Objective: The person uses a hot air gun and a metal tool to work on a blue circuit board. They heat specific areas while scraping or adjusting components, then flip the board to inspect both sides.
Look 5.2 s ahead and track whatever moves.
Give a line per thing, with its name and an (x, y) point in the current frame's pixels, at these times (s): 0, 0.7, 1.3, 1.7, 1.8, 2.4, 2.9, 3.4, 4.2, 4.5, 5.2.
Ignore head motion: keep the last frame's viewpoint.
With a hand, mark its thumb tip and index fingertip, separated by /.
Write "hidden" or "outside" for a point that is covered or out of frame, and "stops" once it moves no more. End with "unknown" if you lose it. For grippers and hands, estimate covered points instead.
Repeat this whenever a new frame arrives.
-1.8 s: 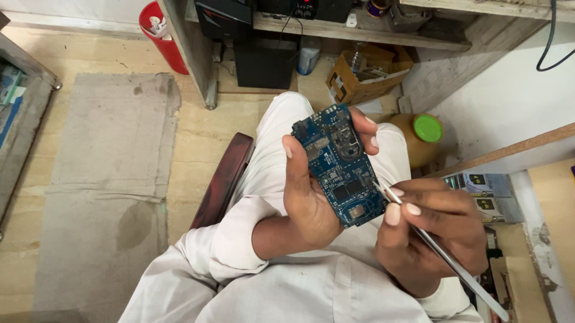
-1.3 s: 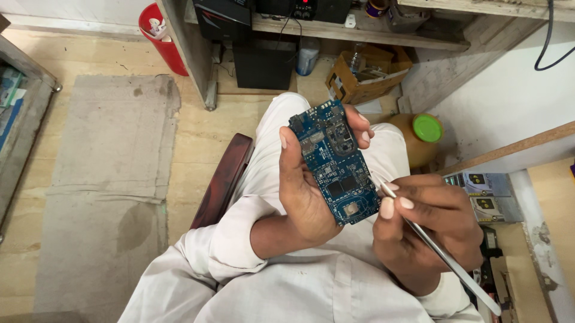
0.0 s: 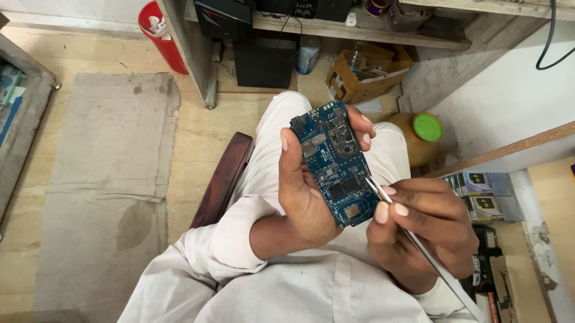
blue circuit board: (335, 165) (344, 163) (345, 162) (345, 163) (345, 164) (348, 166) (346, 165) stops
metal tweezers: (425, 250) (439, 242) (439, 248) (439, 252) (442, 253) (438, 257) (433, 255) (433, 254) (435, 253) (438, 253) (435, 250)
left hand: (276, 130)/(354, 138) (288, 119)/(355, 121) (290, 122)/(363, 125) (290, 123)/(366, 131) (290, 122)/(365, 131) (293, 120)/(369, 138) (293, 120)/(365, 133) (290, 123)/(366, 137) (289, 123)/(364, 141) (290, 124)/(363, 139) (290, 121)/(366, 136)
right hand: (383, 204)/(404, 203) (392, 198)/(416, 199) (391, 199)/(413, 200) (393, 198)/(417, 200) (394, 202)/(418, 202) (390, 207)/(418, 210) (386, 207)/(409, 207) (386, 208)/(407, 205) (391, 209)/(410, 203) (390, 206)/(412, 207) (394, 202)/(417, 201)

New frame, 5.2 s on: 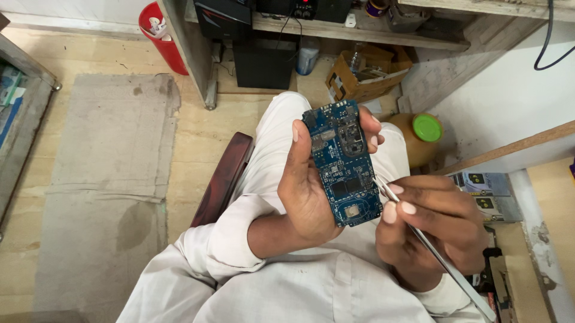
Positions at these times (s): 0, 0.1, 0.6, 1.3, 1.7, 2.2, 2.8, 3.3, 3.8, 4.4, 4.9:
blue circuit board: (342, 163) (343, 162) (350, 162) (349, 163) (353, 168) (362, 178) (345, 168) (344, 162) (347, 163) (338, 150) (339, 143)
metal tweezers: (434, 249) (442, 244) (480, 244) (484, 227) (476, 217) (427, 202) (496, 189) (493, 199) (444, 201) (474, 202) (514, 189)
left hand: (288, 121)/(365, 136) (289, 121)/(364, 133) (299, 113)/(370, 131) (299, 114)/(367, 134) (306, 128)/(380, 153) (326, 154)/(390, 159) (296, 131)/(370, 154) (298, 119)/(367, 153) (308, 130)/(371, 146) (292, 113)/(365, 133) (292, 87)/(365, 121)
right hand: (393, 202)/(416, 201) (404, 198)/(429, 199) (446, 188)/(470, 192) (442, 171)/(464, 180) (447, 156)/(466, 165) (413, 153)/(428, 163) (480, 150)/(494, 156) (472, 146)/(491, 150) (428, 134)/(436, 147) (447, 143)/(459, 152) (478, 144)/(490, 147)

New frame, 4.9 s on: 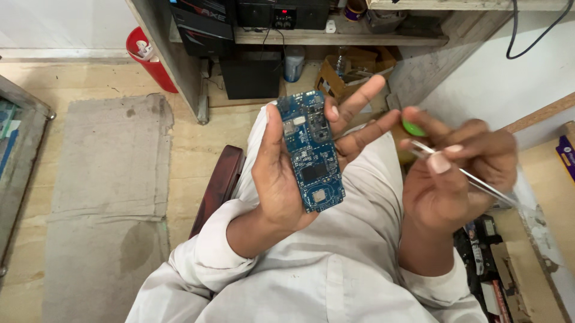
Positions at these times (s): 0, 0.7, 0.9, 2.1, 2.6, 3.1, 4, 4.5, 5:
blue circuit board: (311, 152) (321, 145) (332, 136) hidden hidden (369, 128) (342, 128) (332, 143) (340, 142)
metal tweezers: (474, 179) (460, 184) (432, 128) hidden hidden hidden hidden (442, 217) (436, 227)
left hand: (264, 105)/(331, 130) (279, 94)/(339, 126) (291, 93)/(348, 115) unknown
right hand: (438, 142)/(451, 143) (425, 137)/(439, 141) (406, 131)/(419, 135) (275, 124)/(287, 123) (272, 122)/(284, 119) (277, 125)/(290, 121) (391, 137)/(410, 134) (399, 183)/(421, 179) (391, 194)/(412, 187)

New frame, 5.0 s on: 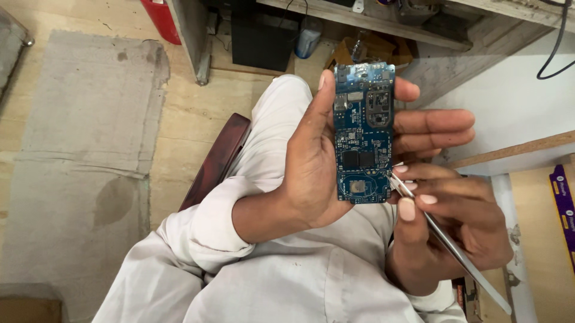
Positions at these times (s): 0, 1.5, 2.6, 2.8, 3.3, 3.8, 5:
blue circuit board: (364, 133) (334, 214) (332, 221) stops
metal tweezers: (450, 242) (402, 261) (394, 280) (393, 277) (393, 281) (392, 279) (393, 274)
left hand: (320, 78)/(413, 98) (332, 170)/(368, 199) (333, 179)/(359, 210) (331, 178)/(358, 211) (328, 178)/(354, 210) (327, 179)/(352, 210) (328, 180)/(357, 208)
right hand: (408, 199)/(430, 196) (367, 250)/(373, 243) (352, 260)/(358, 252) (354, 260)/(362, 253) (351, 263)/(357, 255) (351, 261)/(359, 256) (350, 255)/(362, 255)

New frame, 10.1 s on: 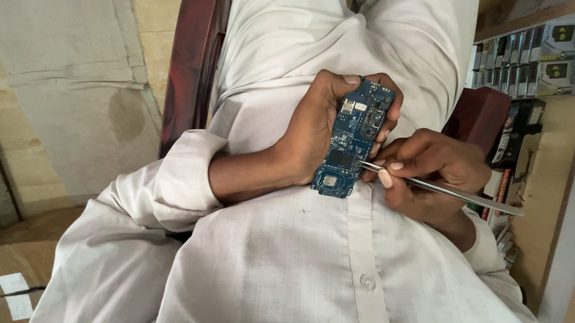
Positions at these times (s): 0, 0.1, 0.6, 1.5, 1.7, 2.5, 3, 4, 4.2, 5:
metal tweezers: (441, 188) (440, 188) (439, 184) (442, 179) (441, 179) (440, 181) (439, 177) stops

